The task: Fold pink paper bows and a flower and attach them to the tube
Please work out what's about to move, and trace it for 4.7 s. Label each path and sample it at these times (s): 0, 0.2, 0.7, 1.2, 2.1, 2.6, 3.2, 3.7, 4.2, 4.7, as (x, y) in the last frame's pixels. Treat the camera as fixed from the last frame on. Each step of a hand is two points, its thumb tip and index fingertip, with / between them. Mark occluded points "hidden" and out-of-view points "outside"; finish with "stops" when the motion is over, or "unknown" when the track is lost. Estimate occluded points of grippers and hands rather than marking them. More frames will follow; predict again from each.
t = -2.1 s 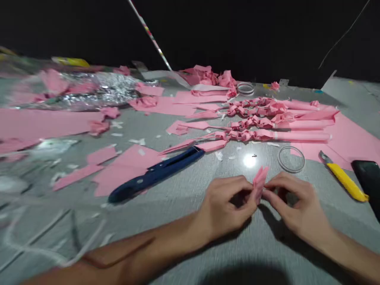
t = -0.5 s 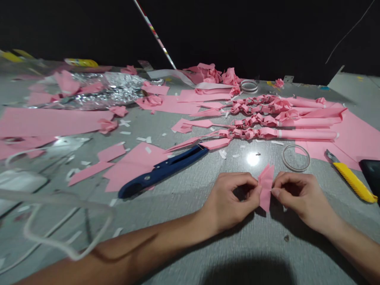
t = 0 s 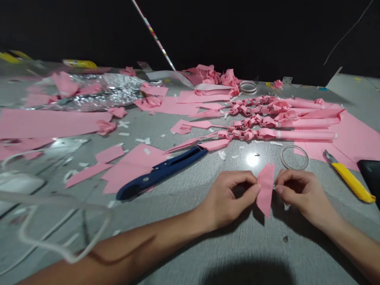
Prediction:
folded pink paper bow: (265, 190) (265, 185) (266, 187) (262, 198) (268, 189) (267, 188) (267, 186) (267, 184) (266, 182) (264, 181)
left hand: (260, 186)/(257, 199) (259, 179)/(255, 193) (260, 182)/(256, 196) (261, 189)/(264, 194) (266, 192)/(275, 195) (264, 189)/(271, 193) (263, 188)/(268, 191) (261, 185)/(266, 190) (260, 183)/(264, 189) (259, 181)/(264, 186)
right hand: (273, 189)/(279, 194) (276, 182)/(279, 183) (266, 194)/(262, 196) (262, 193)/(257, 201) (270, 191)/(262, 198) (271, 191)/(264, 198) (270, 190)/(263, 197) (271, 189)/(263, 196) (271, 189)/(264, 196) (274, 189)/(268, 196)

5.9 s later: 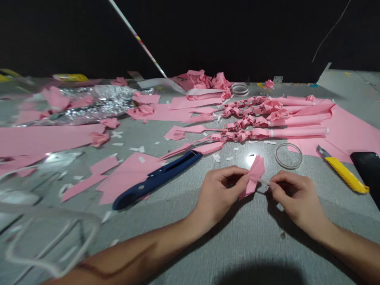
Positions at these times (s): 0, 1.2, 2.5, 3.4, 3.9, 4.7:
folded pink paper bow: (254, 176) (253, 175) (252, 167) (262, 180) (261, 182) (262, 186)
crinkled strip of white tape: (264, 183) (266, 182) hidden (255, 217) stops
left hand: (252, 177)/(256, 178) (251, 176)/(252, 179) (250, 165)/(256, 171) (249, 181)/(254, 182) (245, 184)/(251, 181) (246, 191)/(249, 188)
right hand: (272, 186)/(269, 194) (274, 185)/(272, 194) (274, 199)/(275, 225) (270, 181)/(258, 177) (266, 186)/(261, 183) (275, 188)/(266, 192)

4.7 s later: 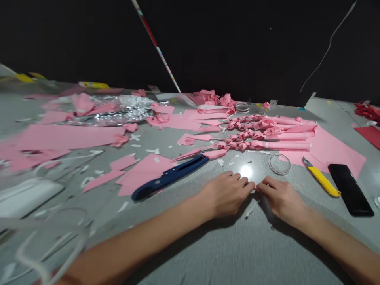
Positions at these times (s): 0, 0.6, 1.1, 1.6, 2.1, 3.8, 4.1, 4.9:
folded pink paper bow: (256, 188) (262, 173) (255, 182) (253, 189) (253, 194) (249, 185) (249, 190) (248, 197)
crinkled strip of white tape: (250, 211) (181, 222) (96, 234) outside hidden hidden hidden hidden
left hand: (242, 192)/(245, 189) (210, 179)/(211, 181) (97, 227)/(111, 230) unknown
right hand: (266, 190)/(259, 193) (269, 174)/(266, 184) (263, 183)/(260, 191) (260, 190)/(256, 195) (262, 195)/(257, 200) (255, 184)/(259, 190) (261, 189)/(257, 196) (256, 192)/(260, 204)

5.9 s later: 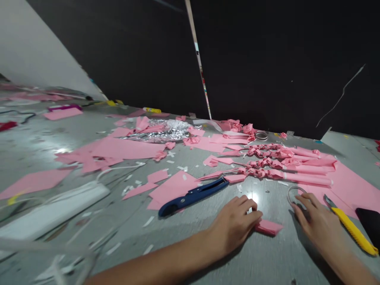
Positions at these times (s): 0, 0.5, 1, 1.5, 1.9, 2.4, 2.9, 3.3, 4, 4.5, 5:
thin roll of tape: (299, 199) (299, 201) (273, 209) (270, 208) (269, 207) (276, 203) (273, 204) (274, 202) (284, 191) (281, 194) (283, 196)
smooth strip of white tape: hidden hidden hidden hidden hidden hidden hidden (265, 198) (272, 198) (270, 205) (272, 210)
left hand: (258, 217)/(259, 219) (263, 234)/(262, 235) (276, 221)/(273, 211) (269, 221)/(267, 214) (267, 207)/(268, 197) (268, 208)/(269, 208) (261, 205)/(263, 212) (255, 195)/(253, 199) (263, 205)/(270, 199) (267, 206)/(270, 207) (264, 203)/(267, 209)
right hand: (296, 206)/(294, 201) (300, 206)/(301, 209) (279, 225)/(276, 229) (276, 222)/(270, 226) (277, 215)/(269, 216) (270, 217)/(264, 225) (272, 210)/(270, 219) (278, 202)/(275, 210) (285, 210)/(277, 210) (279, 211)/(274, 213) (282, 221)/(273, 210)

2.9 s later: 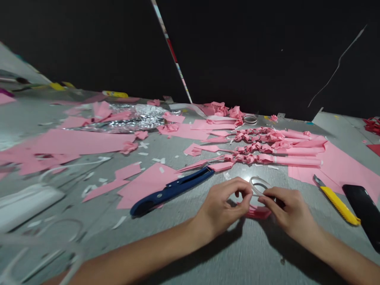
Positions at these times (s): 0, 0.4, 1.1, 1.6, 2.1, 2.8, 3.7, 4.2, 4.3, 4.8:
folded pink paper bow: (256, 212) (256, 212) (256, 212) (256, 212) (256, 212) (256, 212) (256, 211) (255, 225) (255, 226) (262, 213)
thin roll of tape: (261, 190) (263, 188) (274, 176) (270, 179) (272, 181) (280, 174) stops
smooth strip of white tape: hidden (253, 185) (260, 184) (259, 192) (260, 197) (258, 188) (261, 185) (259, 196) stops
left hand: (248, 193)/(250, 200) (241, 183)/(239, 187) (251, 193)/(258, 186) (255, 193)/(257, 194) (251, 191)/(254, 197) (238, 174)/(259, 188) (250, 207)/(252, 209) (250, 226)/(260, 220) (248, 230)/(261, 223) (243, 217)/(249, 211)
right hand: (261, 196)/(260, 205) (267, 188)/(264, 196) (275, 195)/(266, 195) (268, 197)/(262, 199) (270, 206)/(261, 197) (268, 188)/(264, 183) (265, 207)/(259, 185) (267, 221)/(256, 201) (267, 222)/(257, 201) (266, 212)/(256, 202)

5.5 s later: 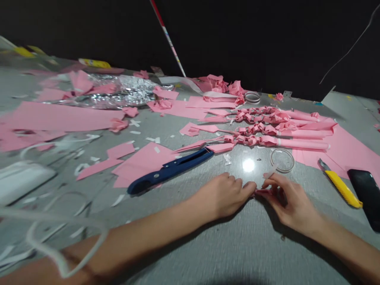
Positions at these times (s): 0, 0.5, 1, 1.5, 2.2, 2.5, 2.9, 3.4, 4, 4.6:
folded pink paper bow: (259, 192) (259, 191) (258, 190) (260, 186) (260, 192) (261, 189) (262, 190) (263, 188) (255, 202) (257, 210)
smooth strip of white tape: (269, 175) (269, 177) (268, 174) (269, 170) (267, 175) (275, 167) (276, 166) (312, 167) (269, 186) (268, 185)
left hand: (245, 192)/(244, 191) (241, 192)/(247, 190) (239, 192)/(242, 193) (242, 187)/(255, 182) (252, 196)/(249, 196) (242, 192)/(246, 194) (248, 192)/(248, 193) (267, 184)/(257, 190) (262, 199)/(254, 199) (263, 208)/(253, 209)
right hand: (266, 195)/(260, 179) (267, 193)/(256, 180) (269, 190)/(259, 176) (268, 188)/(261, 173) (263, 193)/(258, 190) (268, 189)/(269, 180) (270, 189)/(271, 179) (278, 198)/(297, 180) (268, 201)/(272, 212) (254, 210)/(268, 196)

